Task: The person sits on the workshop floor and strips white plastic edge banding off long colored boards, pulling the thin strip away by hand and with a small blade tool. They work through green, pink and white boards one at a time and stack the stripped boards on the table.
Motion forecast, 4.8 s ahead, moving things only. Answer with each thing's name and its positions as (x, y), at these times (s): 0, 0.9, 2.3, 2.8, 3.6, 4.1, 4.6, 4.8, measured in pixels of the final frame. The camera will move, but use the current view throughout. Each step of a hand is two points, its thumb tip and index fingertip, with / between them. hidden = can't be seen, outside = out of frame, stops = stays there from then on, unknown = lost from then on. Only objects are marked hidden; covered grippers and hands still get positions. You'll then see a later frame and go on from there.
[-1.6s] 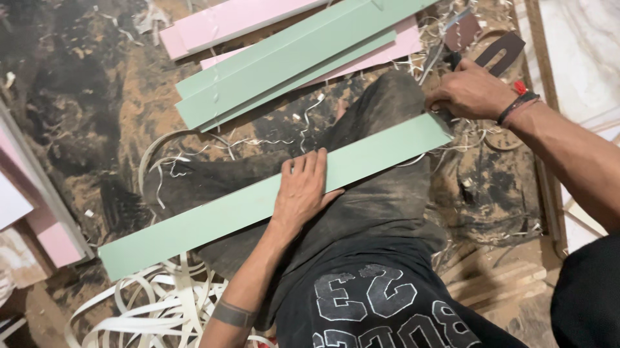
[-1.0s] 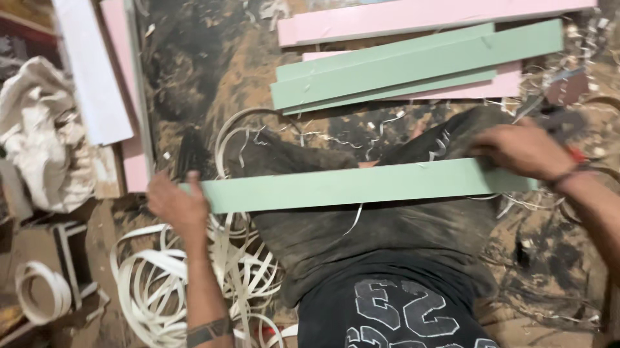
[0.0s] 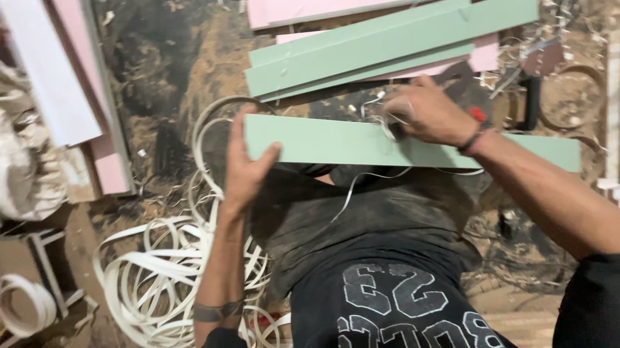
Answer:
long green board: (412, 145) (429, 110) (394, 45) stops
slotted metal blade: (448, 81) (507, 108) (443, 142) (480, 158) (455, 201) (442, 176) (446, 172) (474, 155)
long pink board: (358, 3) (358, 3) outside (457, 75) (469, 135) (476, 128) stops
left hand: (280, 146)/(259, 109) (267, 112)/(253, 98) (323, 47)/outside (293, 181)/(284, 140) (415, 159)/(417, 109) (410, 158)/(413, 109) stops
right hand: (392, 121)/(382, 120) (436, 139)/(444, 92) (419, 146)/(423, 127) (466, 151)/(455, 143) (472, 167)/(468, 168) (462, 145)/(456, 147) (471, 139)/(466, 143) (503, 127)/(497, 131)

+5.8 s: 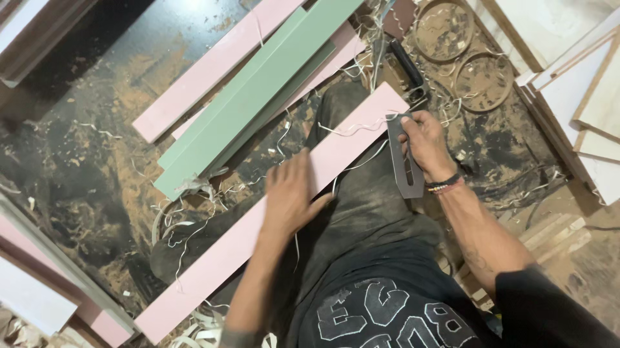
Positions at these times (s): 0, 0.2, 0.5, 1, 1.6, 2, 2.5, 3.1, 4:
slotted metal blade: (405, 157) (409, 154) (411, 150) (426, 147) (445, 122) (445, 125) (430, 109) (442, 71) (418, 43)
left hand: (329, 196)/(299, 151) (350, 170)/(321, 134) (346, 171)/(321, 134) stops
right hand: (404, 121)/(403, 123) (407, 114)/(406, 117) (407, 114)/(406, 118) (408, 112)/(407, 116) (416, 106)/(417, 107) (421, 104)/(417, 102) (405, 94)/(402, 90) (396, 79)/(389, 76) (383, 91)/(379, 93)

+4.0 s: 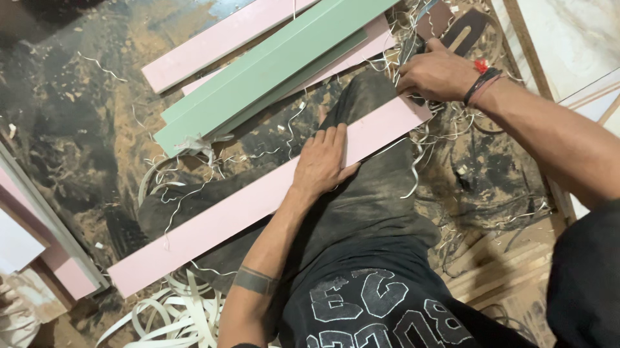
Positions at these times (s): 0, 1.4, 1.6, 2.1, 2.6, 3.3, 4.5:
slotted metal blade: (451, 50) (470, 48) (485, 57) (411, 70) (240, 116) (269, 99) hidden
long pink board: (273, 193) (318, 150) (321, 149) (320, 149) (362, 141) (367, 137) (319, 52)
left hand: (356, 165)/(340, 124) (177, 220)/(166, 206) (179, 208)/(166, 190) (179, 202)/(160, 182) (243, 198)/(214, 176) (254, 182)/(226, 160) (303, 49)/(269, 5)
right hand: (407, 91)/(402, 92) (427, 81)/(416, 81) (437, 80)/(431, 79) (372, 104)/(361, 109) (223, 175)/(219, 178) (244, 144)/(242, 142) unknown

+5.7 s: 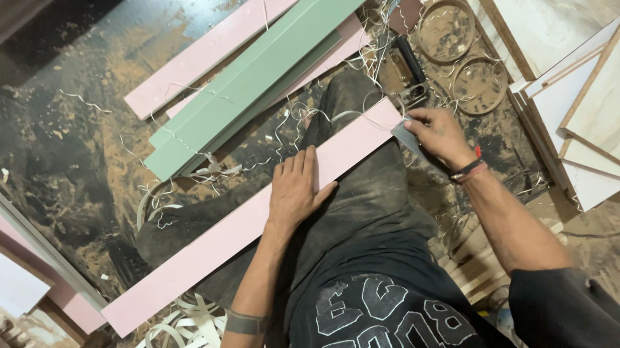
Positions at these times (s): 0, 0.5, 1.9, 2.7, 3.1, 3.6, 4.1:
slotted metal blade: (426, 153) (436, 114) (431, 51) (400, 58) (438, 59) (450, 42) (401, 69)
long pink board: (258, 215) (255, 213) (258, 216) (257, 216) (264, 208) (275, 198) (261, 197)
left hand: (334, 185)/(309, 145) (331, 186)/(310, 144) (333, 185)/(312, 145) (332, 186)/(305, 146) (139, 273)/(107, 286) (134, 285)/(121, 281) (121, 262)/(93, 251)
right hand: (408, 124)/(407, 117) (397, 103)/(394, 98) (390, 93)/(387, 95) (366, 103)/(365, 105) (389, 88)/(387, 85) (410, 81)/(406, 83) (369, 119)/(364, 119)

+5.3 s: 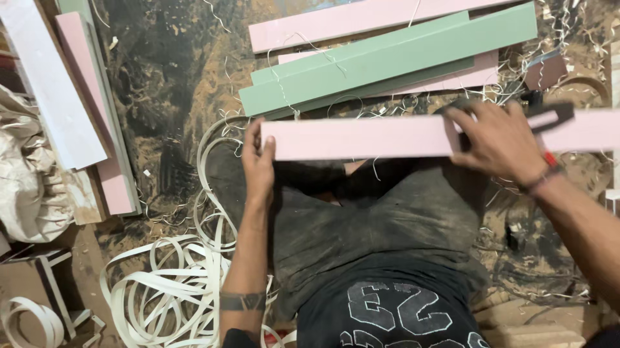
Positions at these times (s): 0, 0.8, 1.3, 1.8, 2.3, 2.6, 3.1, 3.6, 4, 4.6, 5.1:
slotted metal blade: (521, 124) (430, 121) (470, 190) (498, 191) (473, 243) (450, 227) (451, 216) (455, 218) (501, 204) (534, 207) (523, 207)
long pink board: (446, 136) (386, 64) stops
long pink board: (383, 15) outside outside (467, 90) (444, 190) (428, 186) (432, 180) (429, 181) (430, 181) (427, 180) (417, 179)
left hand: (271, 137)/(263, 119) (318, 42)/(320, 12) (327, 51)/(329, 9) (313, 174)/(313, 129) (356, 210)/(352, 160) (440, 198)/(442, 148) (436, 194)/(443, 147) (435, 197)/(442, 149) (435, 194)/(441, 147) (433, 193)/(439, 145) (410, 190)/(417, 143)
right hand: (451, 161)/(450, 114) (405, 143)/(423, 100) (466, 196)/(453, 187) (508, 173)/(494, 170) (491, 215)/(488, 210) (471, 199)/(471, 191) (475, 191)/(475, 186) (480, 192)/(480, 188) (529, 182)/(528, 179) (554, 180)/(554, 175) (529, 177)/(537, 169)

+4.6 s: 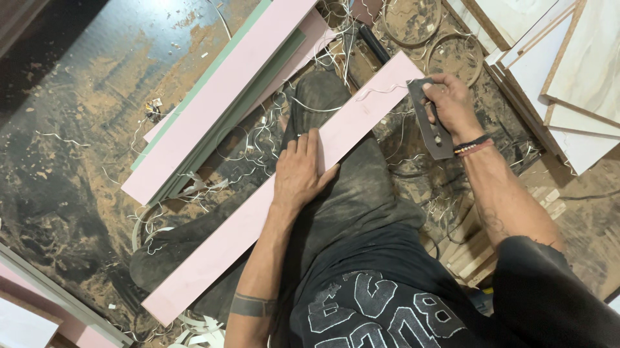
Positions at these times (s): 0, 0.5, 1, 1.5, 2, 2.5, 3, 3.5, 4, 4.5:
slotted metal blade: (430, 119) (418, 127) (432, 115) (442, 108) (423, 112) (428, 77) (430, 78) (427, 77) (425, 40) (364, 43)
long pink board: (286, 187) (272, 196) (268, 198) (261, 204) (258, 205) (262, 202) (259, 205) stops
left hand: (337, 168)/(312, 128) (317, 179)/(293, 139) (318, 180)/(293, 140) (311, 187)/(285, 147) (308, 189)/(283, 148) (309, 189)/(284, 147) (309, 189)/(285, 147) (310, 188)/(287, 147) (311, 187)/(287, 147) (309, 191)/(278, 151)
right hand: (427, 88)/(426, 83) (405, 100)/(408, 89) (412, 96)/(408, 87) (421, 91)/(411, 82) (402, 96)/(397, 90) (387, 71)/(383, 68) (389, 74)/(383, 70) (391, 73)/(384, 70) (383, 68)/(377, 67) (340, 87)/(341, 92)

